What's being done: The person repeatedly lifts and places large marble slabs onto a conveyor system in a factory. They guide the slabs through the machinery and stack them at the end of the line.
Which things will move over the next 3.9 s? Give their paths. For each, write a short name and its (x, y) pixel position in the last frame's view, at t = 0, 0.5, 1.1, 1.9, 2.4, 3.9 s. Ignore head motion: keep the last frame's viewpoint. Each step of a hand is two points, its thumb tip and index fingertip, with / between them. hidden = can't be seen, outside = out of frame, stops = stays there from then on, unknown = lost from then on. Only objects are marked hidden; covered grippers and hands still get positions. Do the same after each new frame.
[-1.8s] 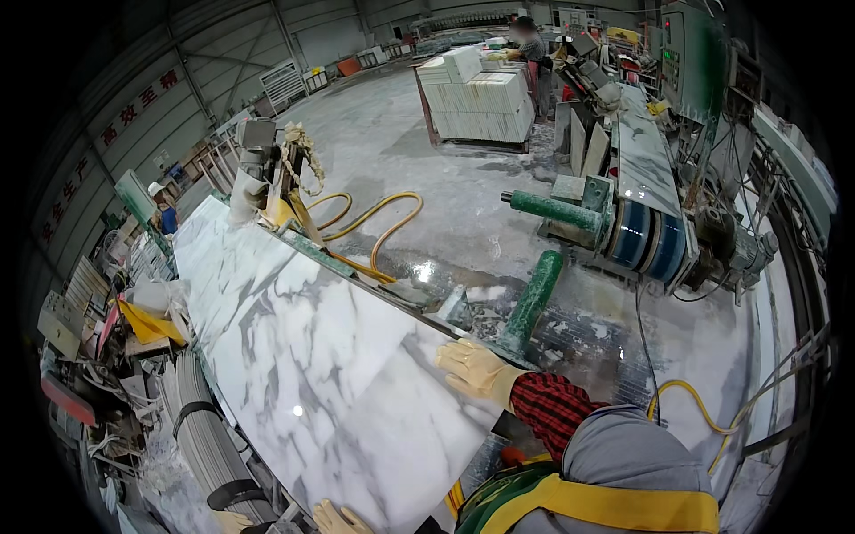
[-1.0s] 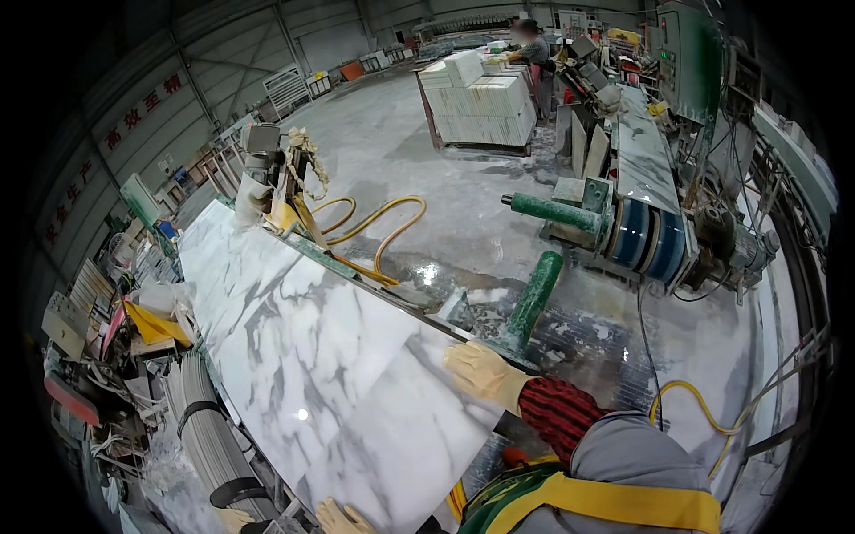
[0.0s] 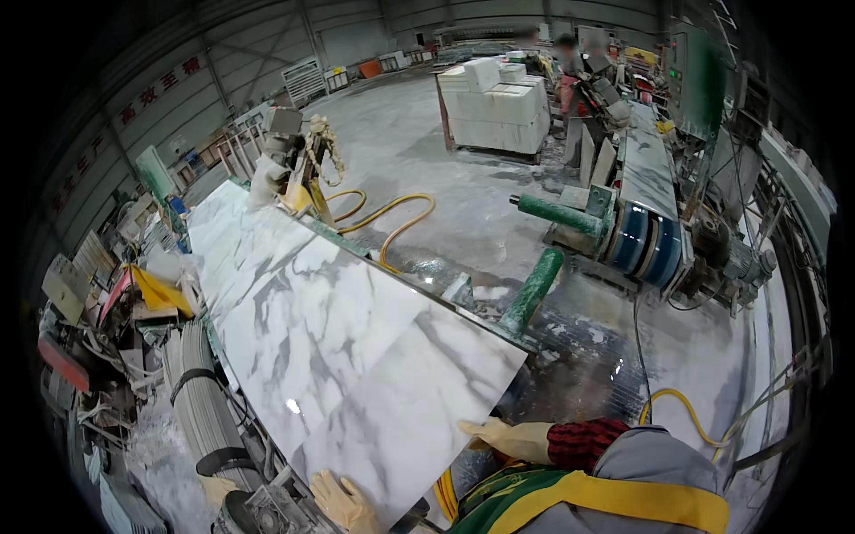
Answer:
white marble slab with faint grey veins: (414, 407) (410, 414) (423, 404) (424, 410) (428, 413) (431, 420)
left hand: (344, 482)/(325, 473) (347, 483)/(328, 474) (349, 447)/(334, 429) (357, 439)/(339, 425) (357, 436)/(338, 426) (358, 443)/(340, 432)
right hand: (460, 425)/(460, 430) (465, 431)/(474, 438) (462, 429)/(467, 431) (481, 430)/(502, 443) (485, 428)/(499, 444) (477, 446)/(496, 464)

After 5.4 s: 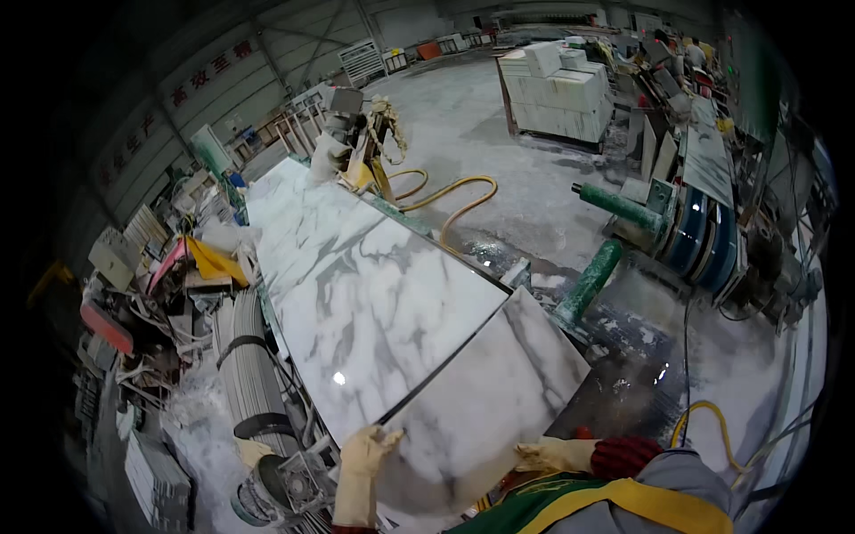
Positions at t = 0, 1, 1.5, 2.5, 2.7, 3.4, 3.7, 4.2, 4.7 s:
white marble slab with faint grey veins: (474, 403) (678, 275) (694, 285) (698, 249) (698, 239) (699, 235) (699, 237) (698, 244) (694, 242)
left hand: (400, 435)/(381, 434) (628, 296)/(614, 307) (653, 289)/(637, 298) (661, 245)/(654, 260) (664, 239)/(656, 253) (667, 231)/(662, 246) (666, 236)/(658, 249) (663, 240)/(658, 253) (647, 267)/(646, 282)
right hand: (523, 447)/(513, 458) (707, 273)/(703, 274) (717, 295)/(715, 290) (711, 304)/(709, 311) (713, 291)/(712, 295) (714, 284)/(713, 288) (717, 283)/(715, 292) (712, 298)/(714, 308) (707, 293)/(708, 299)

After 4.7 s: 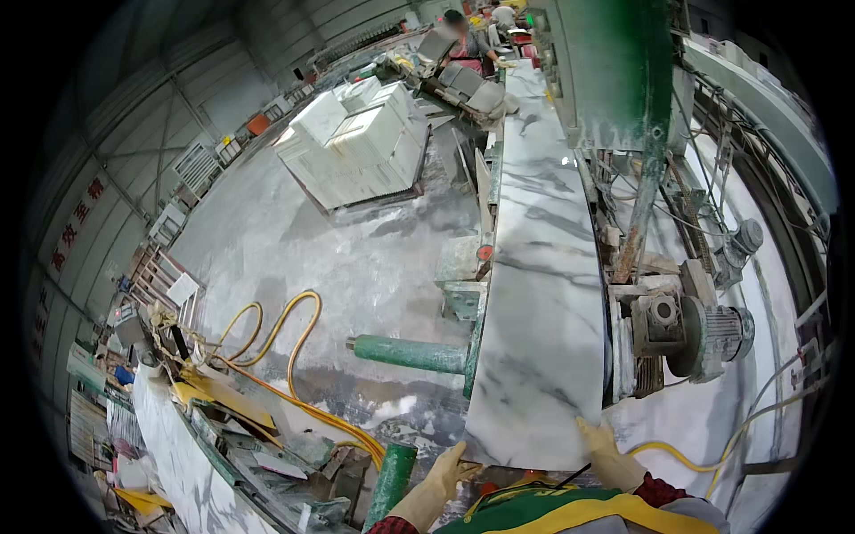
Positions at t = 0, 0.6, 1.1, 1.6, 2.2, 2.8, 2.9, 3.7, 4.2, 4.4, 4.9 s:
white marble slab with faint grey veins: (541, 352) (541, 351) (531, 341) (536, 345) (538, 334) (541, 328) (543, 328) (539, 323) stops
white marble slab with bold grey veins: (220, 521) (220, 521) (220, 521) (220, 521) (220, 521) (220, 521) (220, 521) (220, 521) outside outside outside
left hand: (464, 444)/(474, 450) (472, 430)/(477, 429) (370, 466)/(370, 458) outside outside outside outside outside outside outside outside
right hand: (577, 419)/(583, 415) (526, 460)/(520, 425) (534, 430)/(517, 409) (533, 427)/(514, 403) (534, 419)/(515, 396) (538, 416)/(518, 390) (539, 416)/(520, 390) (534, 414)/(519, 381) (535, 407)/(518, 378) (532, 413)/(525, 377) (536, 413)/(528, 381)

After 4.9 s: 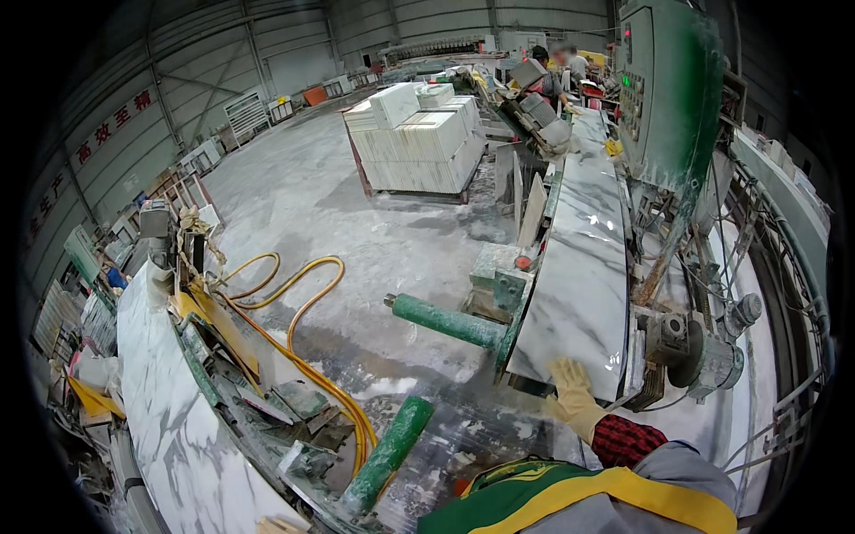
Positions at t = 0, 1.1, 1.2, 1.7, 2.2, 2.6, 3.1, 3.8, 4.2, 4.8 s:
white marble slab with faint grey veins: (576, 311) (569, 302) (583, 302) (581, 295) (580, 293) (580, 290) stops
white marble slab with bold grey veins: (238, 501) (240, 510) (241, 492) (227, 468) (224, 477) (226, 478) (229, 478) outside outside outside
left hand: (277, 519)/(272, 523) (279, 529)/(270, 530) (283, 524)/(274, 523) (291, 530)/(273, 524) (286, 527)/(270, 526) (287, 525)/(273, 526) (287, 526)/(274, 528) outside outside outside/(312, 533)
right hand: (554, 397)/(555, 364) (549, 397)/(550, 365) (554, 398)/(556, 366) (553, 398)/(557, 366) (552, 398)/(557, 363) (553, 395)/(558, 361) (553, 388)/(560, 359) (545, 335)/(542, 326) (546, 339)/(541, 331) (607, 349)/(604, 340)

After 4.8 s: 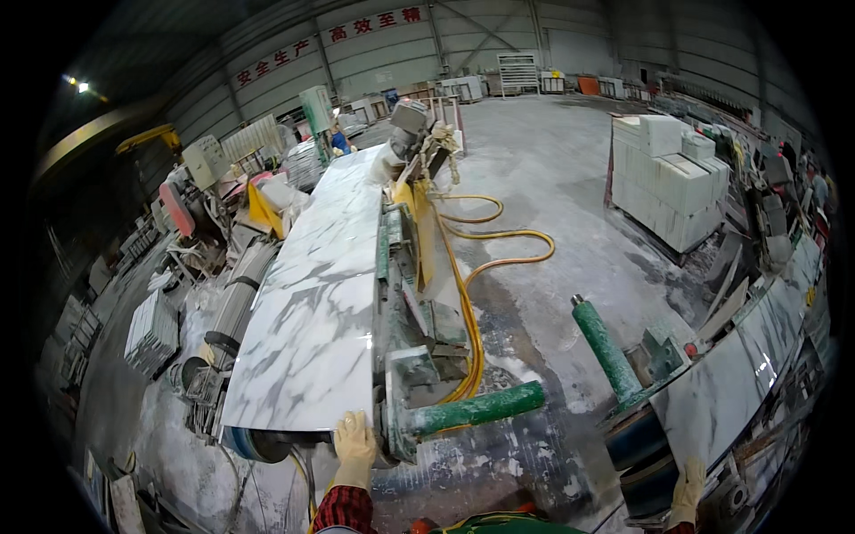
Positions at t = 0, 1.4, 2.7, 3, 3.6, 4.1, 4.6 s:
white marble slab with bold grey veins: (301, 383) (301, 400) (301, 402) (304, 405) (296, 408) (310, 412) (317, 413)
left hand: (370, 429)/(361, 414) (251, 431)/(244, 417) (256, 390)/(251, 376) stops
right hand: (687, 472)/(691, 463) (366, 366)/(371, 344) (384, 432)/(393, 415) (387, 420)/(399, 401) (377, 452)/(390, 438) (361, 452)/(365, 462) (365, 448)/(368, 465)

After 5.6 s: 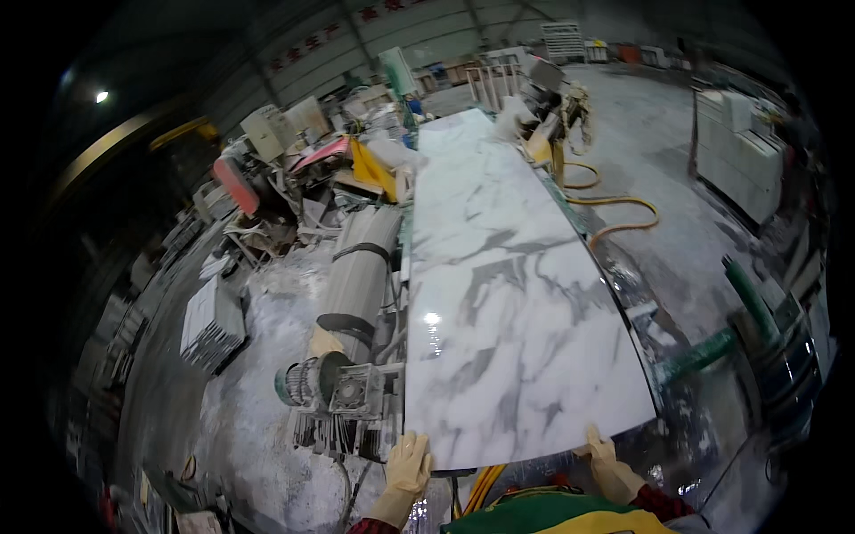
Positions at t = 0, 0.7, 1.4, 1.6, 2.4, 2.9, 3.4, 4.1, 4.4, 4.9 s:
left hand: (429, 457)/(424, 438) (436, 383)/(425, 368) (436, 374)/(425, 360) (436, 375)/(424, 361) (435, 378)/(425, 364) (435, 381)/(424, 367) (429, 385)/(420, 371) (429, 387)/(421, 374) stops
right hand: (587, 429)/(581, 431) (595, 427)/(598, 432) (591, 422)/(598, 428) (590, 422)/(597, 428) (592, 422)/(598, 428) (598, 430)/(603, 437) (600, 449)/(605, 452) (597, 455)/(602, 464) (594, 456)/(600, 464) (591, 457)/(590, 463)

